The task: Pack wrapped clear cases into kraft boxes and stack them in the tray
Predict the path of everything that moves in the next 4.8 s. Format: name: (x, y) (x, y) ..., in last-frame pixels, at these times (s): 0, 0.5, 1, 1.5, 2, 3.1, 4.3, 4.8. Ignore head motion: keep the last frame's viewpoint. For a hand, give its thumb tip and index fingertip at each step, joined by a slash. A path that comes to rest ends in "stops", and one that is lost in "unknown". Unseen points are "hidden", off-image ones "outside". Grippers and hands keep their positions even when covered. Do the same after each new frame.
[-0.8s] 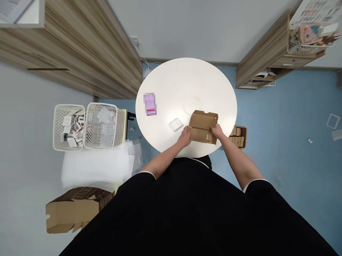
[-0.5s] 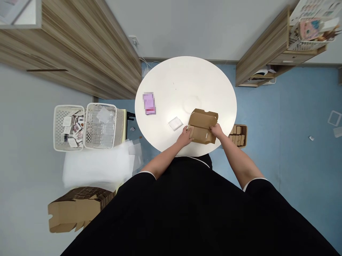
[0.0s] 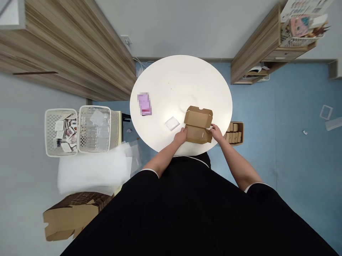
wrapped clear case: (172, 124) (172, 124) (172, 124) (172, 124) (171, 122) (193, 131) (195, 133) hidden
left hand: (185, 136)/(187, 127) (191, 138)/(187, 127) (190, 140)/(188, 128) (193, 138)/(185, 123) (177, 120)/(175, 114) (191, 134)/(191, 128) (186, 123)/(188, 122) (187, 135)/(187, 131)
right hand: (209, 129)/(209, 125) (207, 131)/(206, 131) (204, 133)/(204, 133) (205, 134)/(204, 132) (204, 133)/(203, 131) (203, 133)/(203, 131) (207, 132)/(207, 129) (211, 126)/(207, 131)

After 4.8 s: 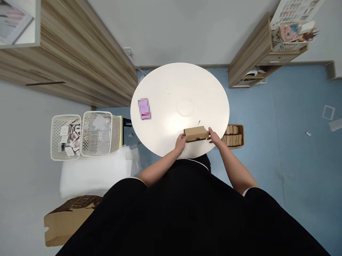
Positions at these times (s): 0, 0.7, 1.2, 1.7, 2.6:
left hand: (186, 137)/(186, 133) (189, 143)/(188, 143) (187, 145)/(185, 137) (191, 145)/(185, 131) (186, 140)/(191, 128)
right hand: (208, 128)/(205, 133) (204, 143)/(202, 142) (203, 145)/(205, 136) (204, 144)/(203, 139) (203, 140)/(201, 127)

